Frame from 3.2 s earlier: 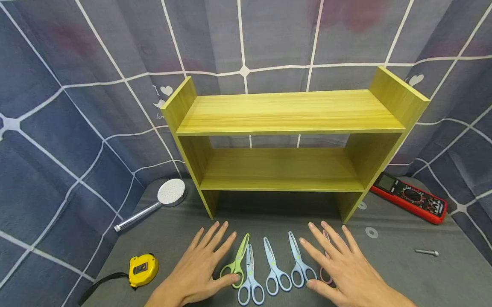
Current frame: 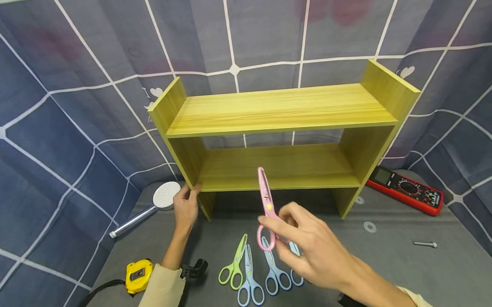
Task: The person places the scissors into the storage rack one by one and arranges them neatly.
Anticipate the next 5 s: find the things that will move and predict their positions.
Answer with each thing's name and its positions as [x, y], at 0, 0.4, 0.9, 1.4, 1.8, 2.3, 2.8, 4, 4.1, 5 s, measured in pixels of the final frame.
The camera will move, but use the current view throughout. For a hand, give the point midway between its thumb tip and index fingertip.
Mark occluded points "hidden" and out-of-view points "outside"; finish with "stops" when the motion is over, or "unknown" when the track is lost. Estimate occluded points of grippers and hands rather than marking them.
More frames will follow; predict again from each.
pink scissors: [269, 207] [217, 120] [191, 111] [185, 115] stops
pink scissors: [327, 256] [327, 256] [327, 256] [327, 256] [327, 256] [327, 256] [327, 256] [315, 241] [305, 230] [223, 101]
right hand: [267, 230] [207, 141] [184, 119] [185, 125] [204, 154] [298, 244] [331, 284] [310, 263] [300, 255] [218, 115]

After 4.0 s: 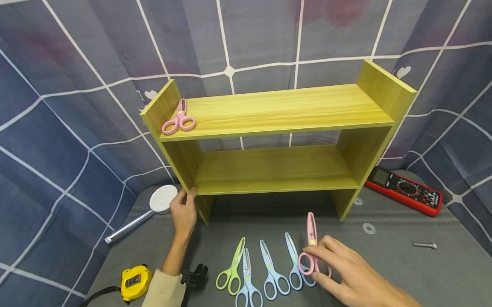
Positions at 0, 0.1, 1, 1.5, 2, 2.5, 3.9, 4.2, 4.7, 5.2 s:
pink scissors: [313, 244] [303, 233] [218, 103] [215, 112] stops
light blue scissors: [295, 261] [295, 261] [295, 261] [295, 261] [295, 261] [295, 261] [299, 273] [302, 272] [296, 232] [269, 140]
right hand: [307, 267] [298, 259] [212, 117] [208, 118] [223, 146] [275, 256] [299, 295] [300, 296] [293, 256] [263, 161]

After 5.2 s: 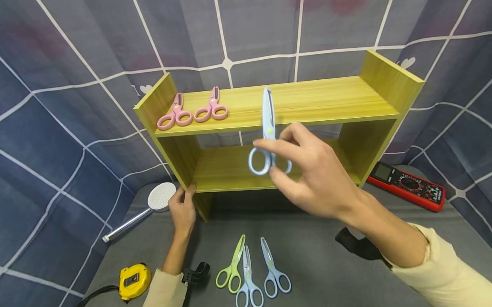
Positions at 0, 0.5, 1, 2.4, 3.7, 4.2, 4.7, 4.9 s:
light blue scissors: [269, 135] [253, 99] [247, 103] stops
light blue scissors: [272, 268] [272, 268] [272, 268] [271, 268] [275, 253] [293, 170] [285, 96] [282, 101]
right hand: [263, 157] [245, 107] [240, 109] [265, 292] [274, 276] [289, 195] [286, 97] [286, 95]

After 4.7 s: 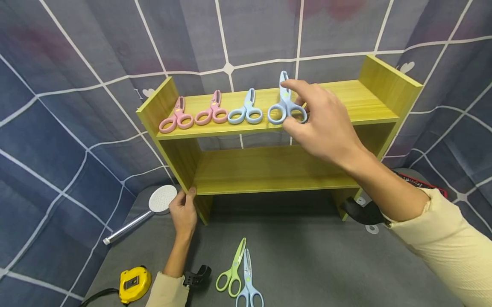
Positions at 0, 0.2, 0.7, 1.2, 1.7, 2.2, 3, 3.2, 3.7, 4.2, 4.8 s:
light blue scissors: [248, 281] [248, 281] [248, 281] [248, 281] [248, 281] [248, 279] [260, 285] [265, 278] [302, 181] [339, 89] [323, 97]
right hand: [286, 100] [286, 98] [282, 100] [286, 182] [246, 284] [236, 303] outside [260, 299] [306, 204] [353, 97] [332, 97]

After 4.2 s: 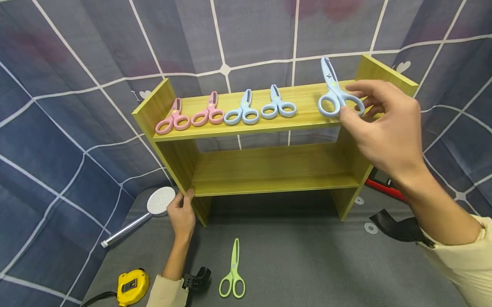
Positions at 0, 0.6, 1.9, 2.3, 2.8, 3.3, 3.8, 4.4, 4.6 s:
light blue scissors: [335, 89] [320, 97] [311, 98] stops
light green scissors: [234, 270] [234, 270] [234, 270] [234, 270] [234, 270] [234, 270] [237, 277] [264, 259] [294, 223]
right hand: [349, 96] [328, 97] [325, 99] [282, 182] [230, 289] [226, 296] [232, 299] [269, 271] [301, 241]

